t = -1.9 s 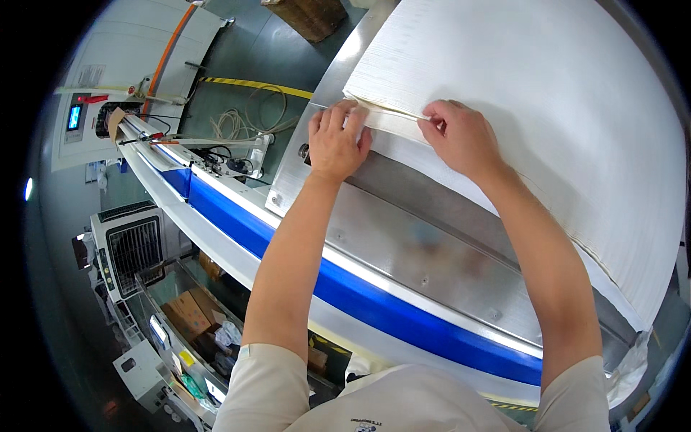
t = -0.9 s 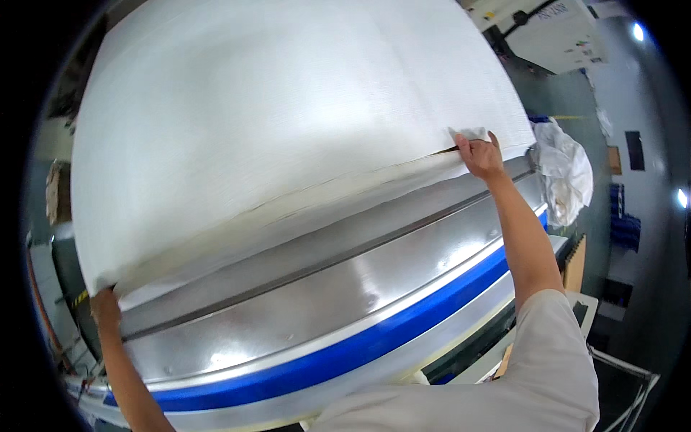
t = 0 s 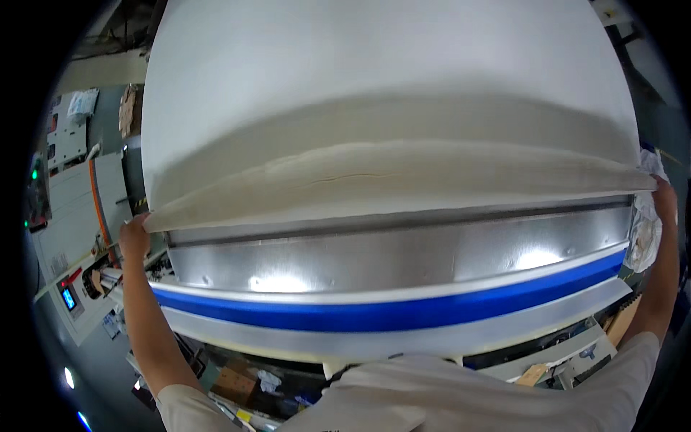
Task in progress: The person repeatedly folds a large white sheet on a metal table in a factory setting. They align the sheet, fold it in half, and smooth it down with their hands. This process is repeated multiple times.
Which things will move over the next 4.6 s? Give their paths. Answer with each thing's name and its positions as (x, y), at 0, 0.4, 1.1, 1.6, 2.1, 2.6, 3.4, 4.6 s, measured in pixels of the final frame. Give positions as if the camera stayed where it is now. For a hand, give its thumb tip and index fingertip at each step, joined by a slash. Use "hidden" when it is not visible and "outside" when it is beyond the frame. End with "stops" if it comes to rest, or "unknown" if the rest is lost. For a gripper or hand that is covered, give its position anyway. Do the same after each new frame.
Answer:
long stack of folded white sheets: (399, 176) (400, 296) (368, 316) (393, 306) (257, 318) (257, 318) (257, 318) hidden
long stack of folded white sheets: hidden hidden hidden hidden hidden (227, 171) (220, 178) (450, 156)
left hand: (143, 225)/(148, 215) (178, 298)/(182, 290) (187, 295)/(185, 292) (201, 272)/(198, 266) (211, 215)/(199, 208) (216, 213)/(204, 205) (179, 198)/(162, 184) (166, 199)/(167, 196)
right hand: (657, 192)/(655, 178) (643, 258)/(639, 247) (615, 292)/(615, 288) (573, 293)/(576, 280) (470, 229)/(476, 224) (172, 173)/(177, 165) (171, 168)/(176, 161) (625, 167)/(625, 165)

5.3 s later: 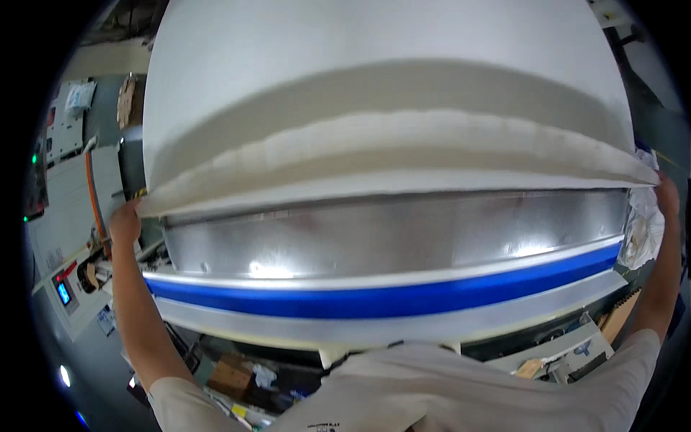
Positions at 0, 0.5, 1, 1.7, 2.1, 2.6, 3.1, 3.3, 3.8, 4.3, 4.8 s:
long stack of folded white sheets: (399, 151) (402, 290) (373, 306) (448, 292) (449, 290) outside stops
left hand: (129, 215)/(134, 204) (183, 302)/(186, 295) (200, 298)/(199, 297) (213, 278)/(211, 272) (208, 277)/(204, 270) (292, 264)/(291, 257) (343, 332)/(342, 322) (302, 331)/(301, 323) (330, 329)/(329, 323) (324, 318)/(324, 311) (319, 317)/(319, 313)
right hand: (658, 184)/(655, 169) (628, 260)/(626, 252) (614, 272)/(615, 274) (607, 274)/(607, 271) (600, 263)/(600, 254) (588, 242)/(590, 240) (385, 336)/(386, 332) (350, 358)/(351, 349) (325, 344)/(324, 334) (324, 333)/(324, 324) (339, 315)/(341, 307)

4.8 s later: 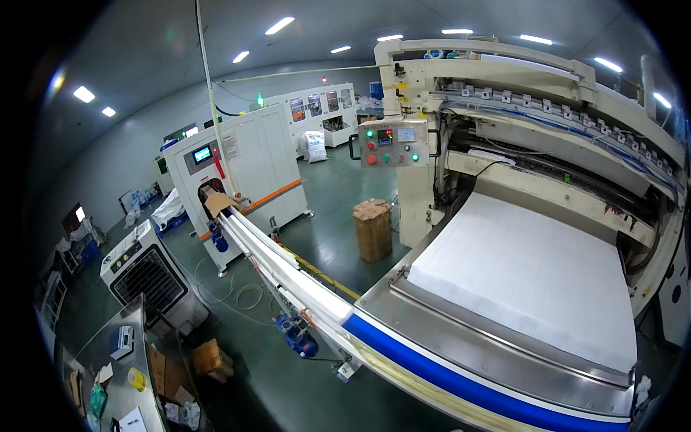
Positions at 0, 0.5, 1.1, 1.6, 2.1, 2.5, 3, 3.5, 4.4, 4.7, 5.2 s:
left hand: outside outside outside outside outside outside outside outside (411, 320)/(409, 311) (432, 315)/(431, 304) (433, 315)/(432, 305)
right hand: (426, 421)/(428, 419) (429, 421)/(432, 420) (436, 423)/(439, 423) (439, 425)/(442, 425) (442, 427)/(445, 427) (445, 429)/(449, 430) outside (446, 420)/(441, 420) (482, 348)/(481, 351) (458, 300)/(458, 303) (430, 273)/(433, 275)

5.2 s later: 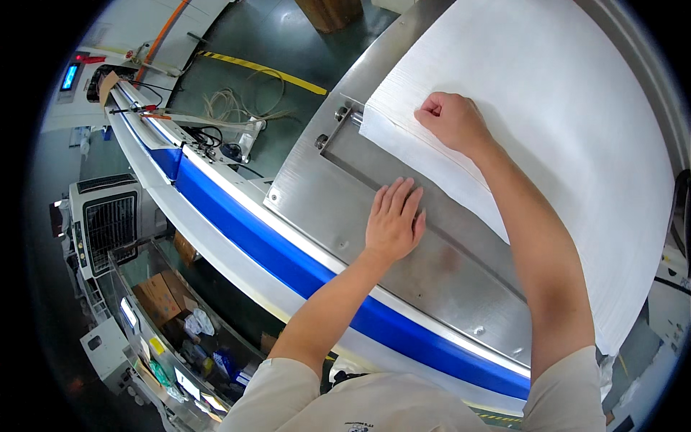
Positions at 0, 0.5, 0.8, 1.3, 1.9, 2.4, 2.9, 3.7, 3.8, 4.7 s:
long stack of folded white sheets: (486, 200) (483, 200) (486, 201) (482, 206) (539, 275) (554, 293) (519, 263) (507, 241) (496, 229) (518, 266)
left hand: (420, 213)/(420, 190) (395, 142)/(400, 112) (391, 139)/(396, 117) (382, 149)/(390, 130) (356, 129)/(359, 122) (315, 104)/(311, 102) (332, 121)/(337, 118) (369, 145)/(375, 130) (372, 147)/(378, 134) (347, 139)/(350, 132)
right hand: (422, 113)/(429, 115) (425, 111)/(432, 112) (427, 108)/(434, 110) (427, 118)/(431, 118) (591, 308)/(581, 319) (599, 348)/(601, 341) (597, 355)/(601, 347) (586, 346)/(594, 335) (577, 330)/(586, 317) (566, 283)/(557, 302)

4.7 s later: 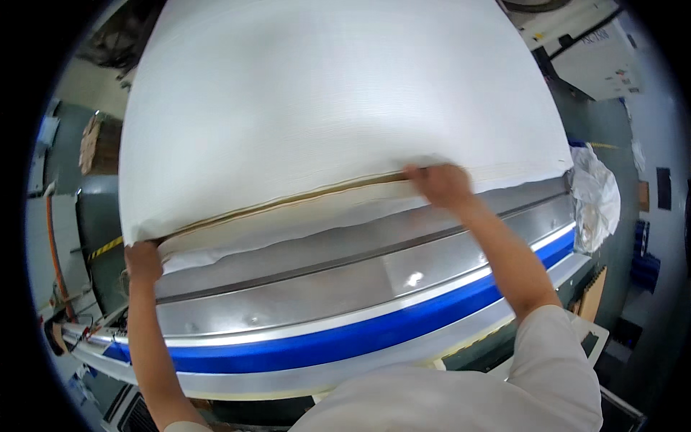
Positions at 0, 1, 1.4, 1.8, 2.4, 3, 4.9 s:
long stack of folded white sheets: (351, 205) (381, 213) (388, 273) (393, 336) (387, 333) (313, 344) (313, 344)
left hand: (151, 260)/(151, 253) (128, 267)/(134, 257) (136, 333)/(141, 322) (186, 373)/(186, 372) (172, 340)/(167, 330) (186, 305)/(175, 298) (156, 246)/(143, 236)
right hand: (402, 171)/(426, 191) (577, 176)/(570, 168) (594, 217)/(588, 208) (572, 259)/(572, 259) (554, 276)/(550, 268) (524, 260)/(523, 258) (151, 206)/(156, 200)

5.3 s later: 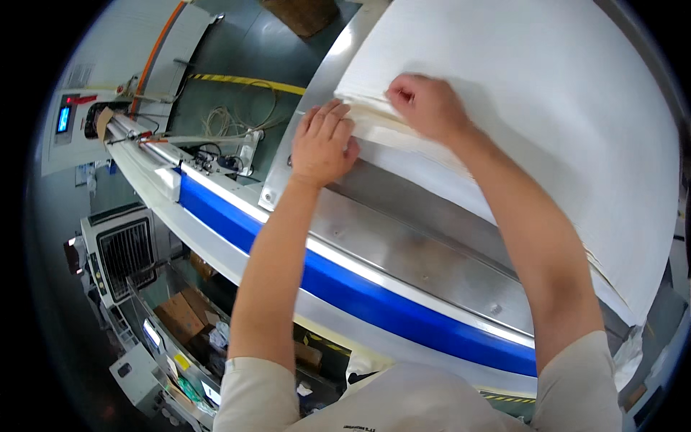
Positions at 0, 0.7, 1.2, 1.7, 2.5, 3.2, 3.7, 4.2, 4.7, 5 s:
long stack of folded white sheets: (459, 178) (532, 237) (522, 249) (541, 260) (452, 346) (460, 340) (407, 318) stops
left hand: (350, 136)/(353, 120) (307, 114)/(312, 109) (269, 118)/(278, 106) (266, 115)/(281, 103) (261, 265)/(258, 260) (288, 219)/(285, 212) (310, 200)/(304, 183) (386, 179)/(380, 160) (391, 181)/(385, 160) (384, 170)/(376, 145)
right hand: (390, 97)/(395, 97) (624, 287)/(615, 297) (624, 317)/(626, 312) (639, 342)/(642, 331) (583, 385)/(582, 387) (570, 386)/(572, 376) (569, 357)/(570, 356) (495, 205)/(498, 204) (388, 93)/(394, 92) (393, 92)/(399, 91)

